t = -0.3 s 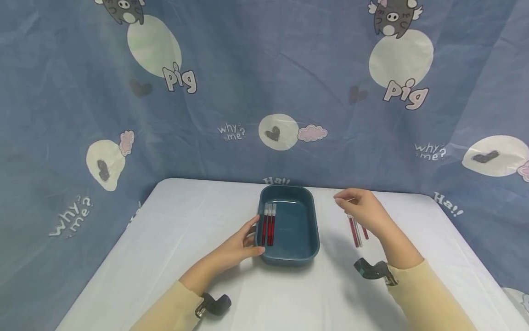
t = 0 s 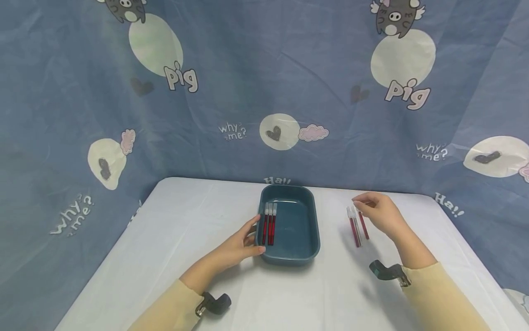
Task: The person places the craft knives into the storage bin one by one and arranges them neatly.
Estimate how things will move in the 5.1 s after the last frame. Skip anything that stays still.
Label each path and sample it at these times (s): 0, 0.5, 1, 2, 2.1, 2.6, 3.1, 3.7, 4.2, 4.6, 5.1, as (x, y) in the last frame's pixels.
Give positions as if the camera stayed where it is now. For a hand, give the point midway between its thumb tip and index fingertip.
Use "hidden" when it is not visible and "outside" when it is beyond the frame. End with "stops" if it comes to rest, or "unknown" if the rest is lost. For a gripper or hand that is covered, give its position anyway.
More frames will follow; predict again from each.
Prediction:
red craft knife with clear cap: (362, 222) (362, 222) (362, 222) (366, 223) (366, 223) (367, 223) (362, 223) (361, 225) (357, 228) (342, 223) (322, 218)
right hand: (345, 202) (354, 206) (351, 213) (351, 217) (351, 218) (353, 217) (351, 215) (348, 216) (340, 218) (329, 213) (313, 208)

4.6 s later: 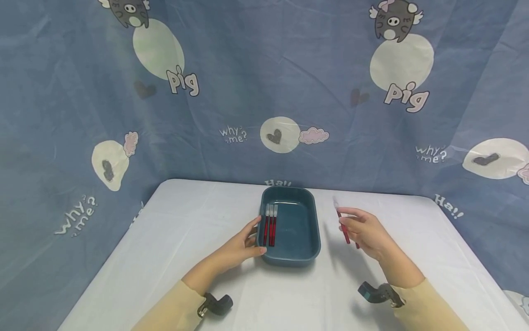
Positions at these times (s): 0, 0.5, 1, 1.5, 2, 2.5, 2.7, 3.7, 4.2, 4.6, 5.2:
red craft knife with clear cap: (341, 221) (323, 215) (305, 213) (289, 215) (285, 220) (283, 221) (281, 221) (279, 223) stops
right hand: (329, 214) (313, 209) (295, 206) (279, 210) (274, 214) (273, 215) (272, 216) stops

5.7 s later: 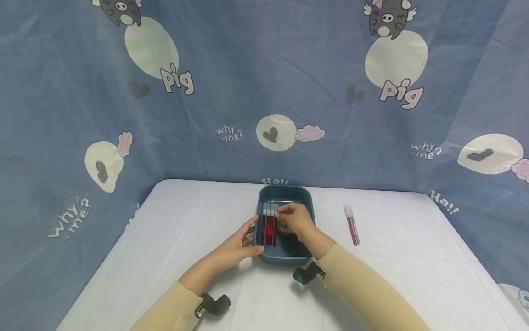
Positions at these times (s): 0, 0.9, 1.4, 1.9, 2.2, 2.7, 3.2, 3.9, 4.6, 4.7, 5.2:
silver craft knife with clear cap: (354, 225) (354, 225) (354, 225) (354, 225) (354, 225) (355, 225) (357, 226) (360, 224) (356, 219) (354, 218) (335, 213)
right hand: (269, 213) (308, 197) (334, 203) (343, 212) (343, 215) (343, 221) (345, 223) (350, 217) (345, 213) (342, 212) (326, 208)

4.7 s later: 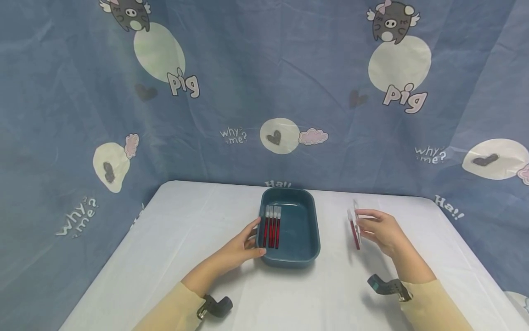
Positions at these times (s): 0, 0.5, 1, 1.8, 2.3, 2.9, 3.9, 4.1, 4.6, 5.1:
silver craft knife with clear cap: (357, 222) (338, 216) (319, 214) (290, 215) (283, 220) (284, 225) stops
right hand: (345, 215) (329, 211) (310, 208) (281, 211) (274, 215) (275, 221) stops

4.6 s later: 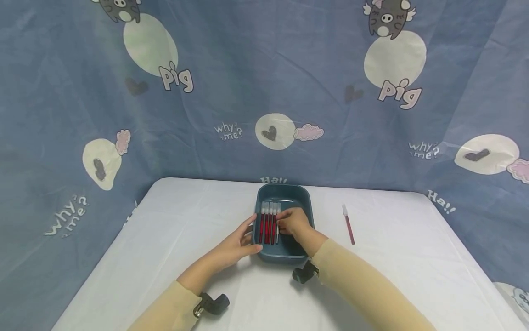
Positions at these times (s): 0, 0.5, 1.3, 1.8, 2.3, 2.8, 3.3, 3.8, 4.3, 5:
right hand: (269, 220) (270, 219) (280, 208) (301, 204) (325, 205) (338, 208) (338, 215) (338, 219) (336, 222) (335, 224)

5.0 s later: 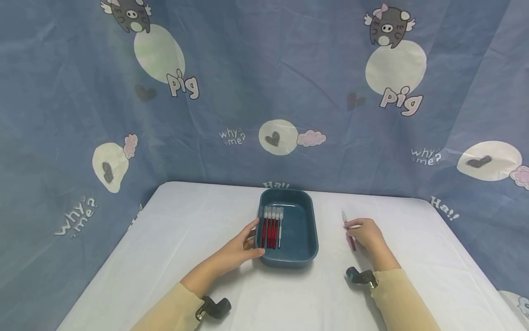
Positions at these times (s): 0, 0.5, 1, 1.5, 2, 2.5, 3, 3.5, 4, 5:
red craft knife with clear cap: (348, 231) (352, 230) (353, 222) (339, 214) (312, 212) (293, 213) (286, 217) (287, 223) (287, 224) (289, 216)
right hand: (338, 229) (342, 228) (342, 218) (329, 211) (303, 209) (284, 210) (279, 214) stops

